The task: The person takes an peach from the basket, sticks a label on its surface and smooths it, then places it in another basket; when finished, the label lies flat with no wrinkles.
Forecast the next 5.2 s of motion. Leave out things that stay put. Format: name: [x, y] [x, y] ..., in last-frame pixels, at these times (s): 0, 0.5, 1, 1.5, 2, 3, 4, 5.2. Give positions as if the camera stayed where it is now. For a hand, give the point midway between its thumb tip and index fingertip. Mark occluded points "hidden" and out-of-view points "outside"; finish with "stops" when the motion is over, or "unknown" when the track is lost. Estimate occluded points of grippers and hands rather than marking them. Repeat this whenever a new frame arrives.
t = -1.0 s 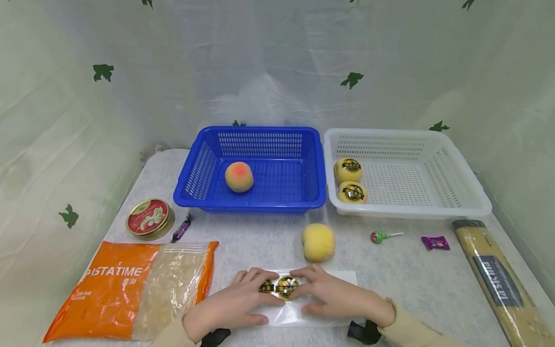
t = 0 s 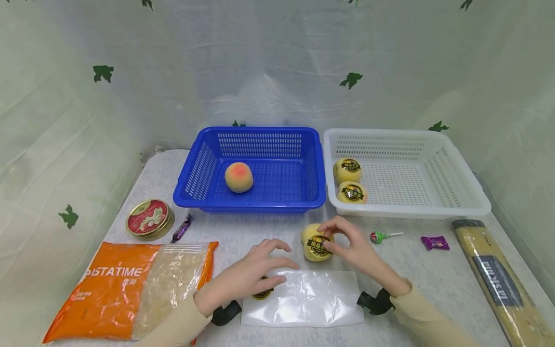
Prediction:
left hand: [285, 274] [308, 247] [309, 245] [306, 247] [304, 241] [306, 234] [311, 247] [311, 237]

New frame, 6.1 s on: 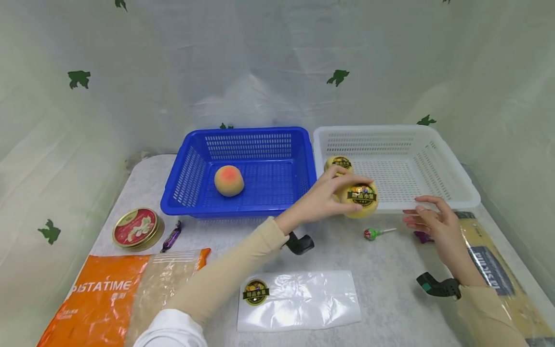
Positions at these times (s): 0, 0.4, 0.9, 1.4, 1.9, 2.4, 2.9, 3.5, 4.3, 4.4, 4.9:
yellow peach: [358, 199] [382, 178] [375, 193] [371, 189] stops
yellow peach with red blush: [229, 180] [229, 180] [229, 180] [229, 180] [229, 180] [229, 180] [229, 180] [227, 183] [252, 159] [258, 157] [298, 178]
black and gold label: [362, 196] [387, 176] [383, 195] [377, 185] stops
left hand: [359, 195] [384, 175] [377, 190] [338, 178] [236, 205] [204, 206] stops
right hand: [409, 205] [408, 204] [409, 204] [408, 205] [391, 196] [290, 158] [224, 155] [211, 180] [240, 152] [248, 150] [289, 173]

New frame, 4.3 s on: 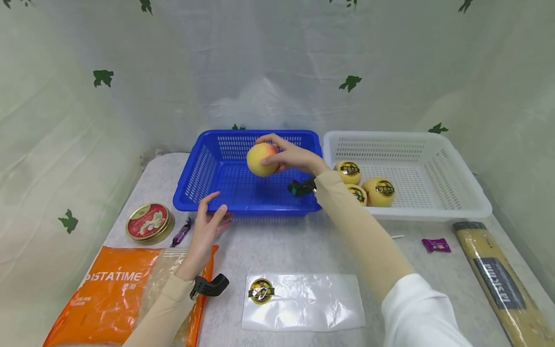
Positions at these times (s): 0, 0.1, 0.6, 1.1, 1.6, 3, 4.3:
yellow peach with red blush: [263, 159] [269, 157] [307, 179] [314, 238] [314, 247] stops
black and gold label: [261, 291] [261, 291] [261, 291] [261, 291] [261, 291] [264, 291] [317, 243]
left hand: [212, 199] [213, 199] [214, 199] [213, 199] [213, 198] [262, 318] [305, 247]
right hand: [251, 152] [259, 150] [298, 173] [308, 233] [307, 245] [265, 294] [316, 240]

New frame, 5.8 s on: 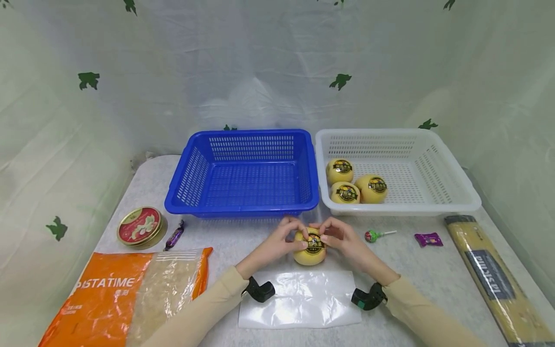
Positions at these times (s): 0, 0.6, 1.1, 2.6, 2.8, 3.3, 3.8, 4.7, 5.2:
yellow peach with red blush: [309, 247] [308, 247] [308, 248] [310, 248] [308, 248] [308, 249] [310, 250] [357, 177] [367, 153]
black and gold label: [313, 243] [309, 243] [311, 243] [313, 245] [310, 242] [311, 245] [312, 245] [360, 169] [371, 146]
left hand: [299, 242] [299, 244] [297, 238] [302, 246] [301, 244] [297, 239] [313, 248] [361, 171] [370, 149]
right hand: [311, 236] [310, 241] [309, 237] [310, 233] [307, 238] [310, 239] [327, 229] [395, 204] [396, 206]

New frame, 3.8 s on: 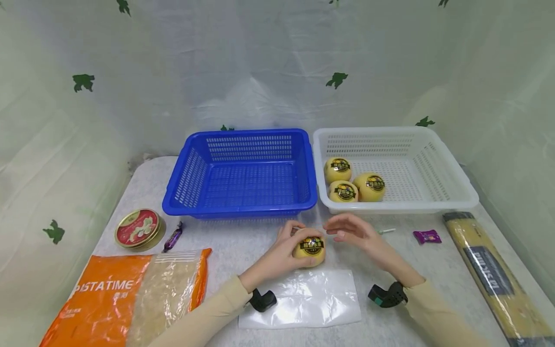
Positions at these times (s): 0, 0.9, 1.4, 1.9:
yellow peach with red blush: [309, 250] [355, 176] [365, 151] [367, 158]
black and gold label: [311, 245] [358, 168] [369, 144] [372, 153]
left hand: [312, 247] [359, 170] [367, 147] [369, 154]
right hand: [326, 228] [394, 202] stops

